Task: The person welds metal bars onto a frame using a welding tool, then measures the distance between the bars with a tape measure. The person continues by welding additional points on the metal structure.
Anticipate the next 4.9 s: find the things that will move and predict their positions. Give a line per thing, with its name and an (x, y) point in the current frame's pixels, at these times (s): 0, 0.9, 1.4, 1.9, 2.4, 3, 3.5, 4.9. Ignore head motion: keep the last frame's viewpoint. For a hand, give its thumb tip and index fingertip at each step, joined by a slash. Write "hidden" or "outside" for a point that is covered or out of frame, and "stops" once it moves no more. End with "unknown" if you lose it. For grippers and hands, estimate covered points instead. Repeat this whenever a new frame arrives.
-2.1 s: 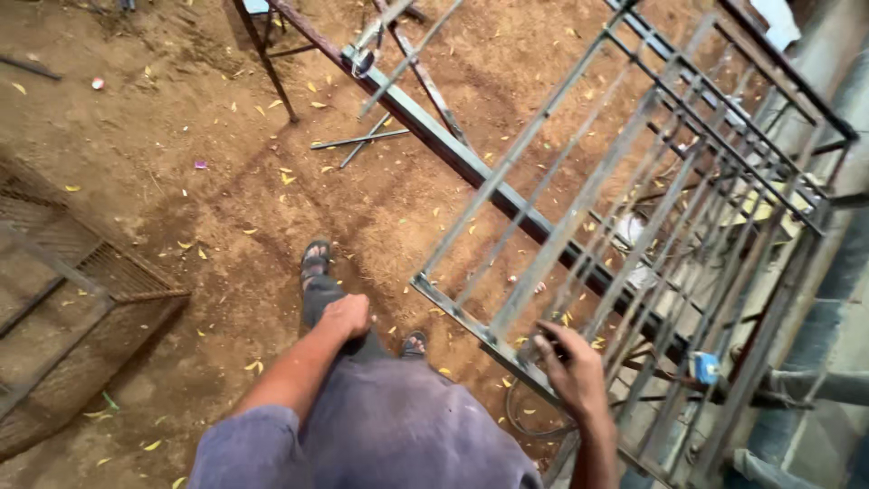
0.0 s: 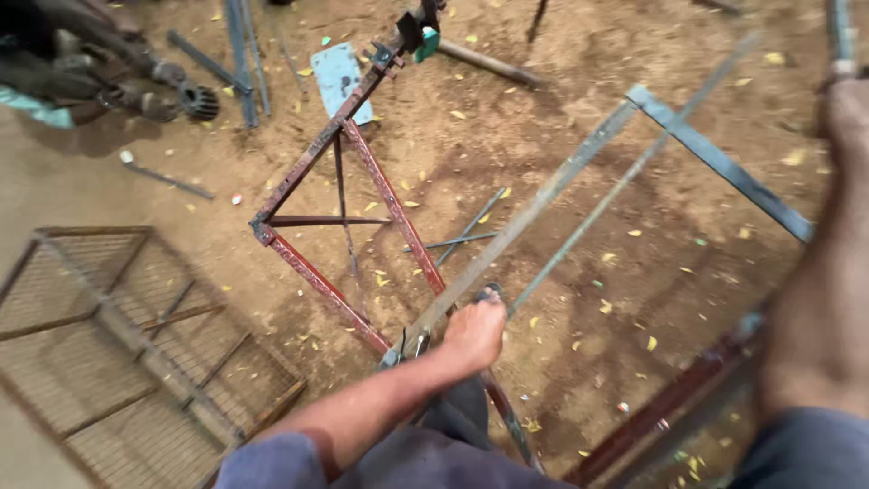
long steel rod tool with flat end: (842, 38) outside outside outside outside outside outside outside
left hand: (489, 329)/(490, 323) outside outside outside outside outside outside/(624, 484) outside/(617, 485)
right hand: (837, 59)/(840, 66) outside outside outside outside outside outside outside

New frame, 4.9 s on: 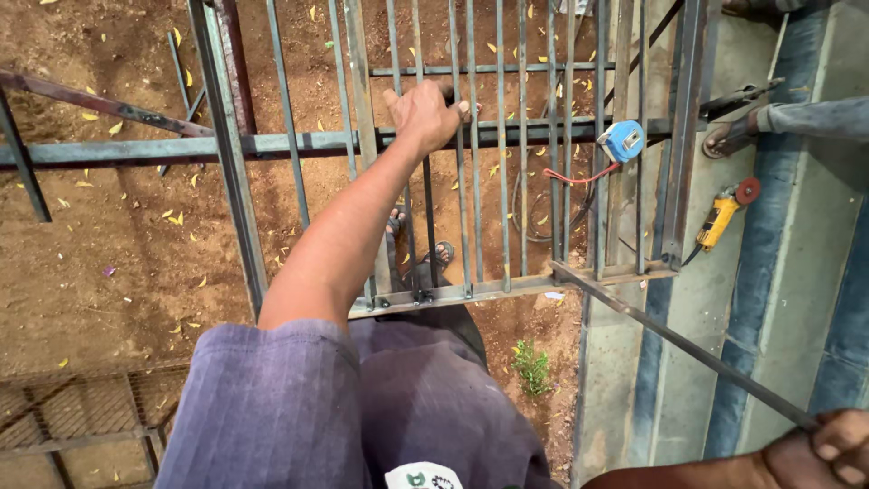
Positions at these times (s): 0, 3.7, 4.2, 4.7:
blue tape measure with red strap: (623, 140) (623, 140) (623, 140) (622, 100)
right hand: outside/(847, 459) (456, 210)/(467, 201) (451, 209)/(463, 195) (613, 129)/(666, 85)

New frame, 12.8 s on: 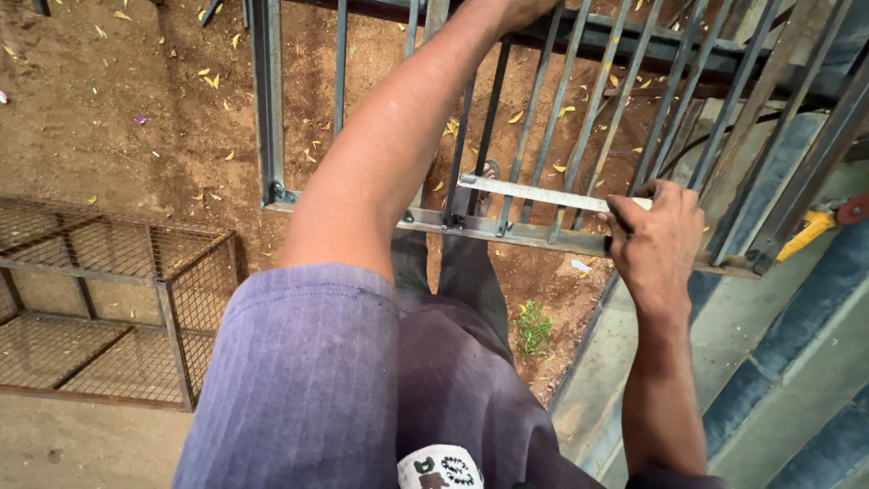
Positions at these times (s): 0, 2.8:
blue tape measure with red strap: (649, 212) (550, 244)
right hand: (606, 217)/(612, 204) (559, 189)/(545, 197)

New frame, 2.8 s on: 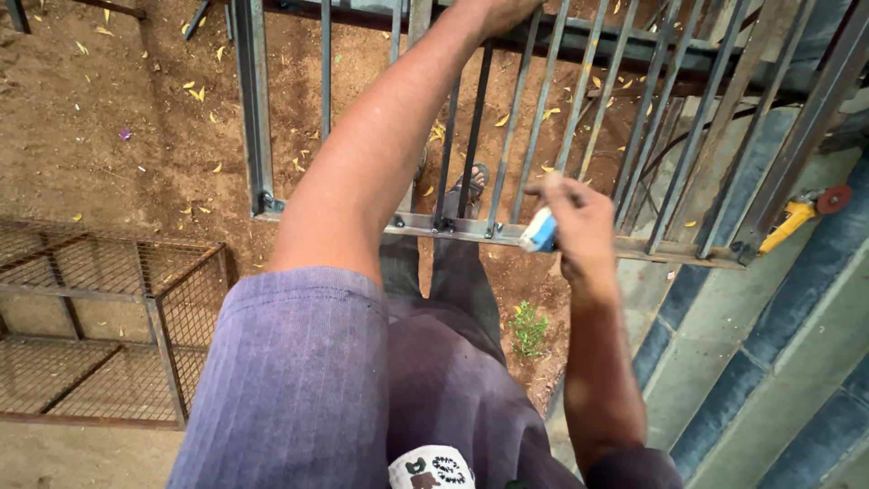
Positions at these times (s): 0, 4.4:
blue tape measure with red strap: (542, 231) (614, 178)
right hand: (548, 176)/(535, 185) (598, 186)/(610, 150)

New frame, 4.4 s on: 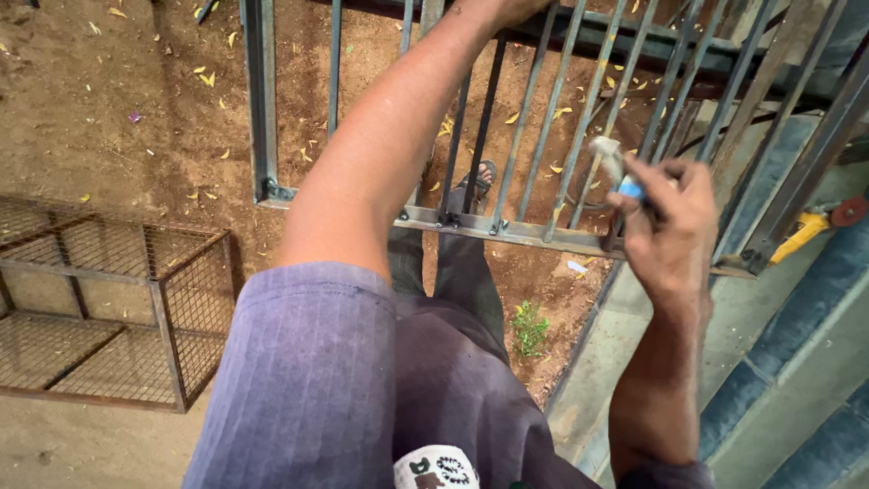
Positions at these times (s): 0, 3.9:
blue tape measure with red strap: (630, 187) (435, 173)
right hand: (613, 196)/(628, 160) (509, 201)/(523, 177)

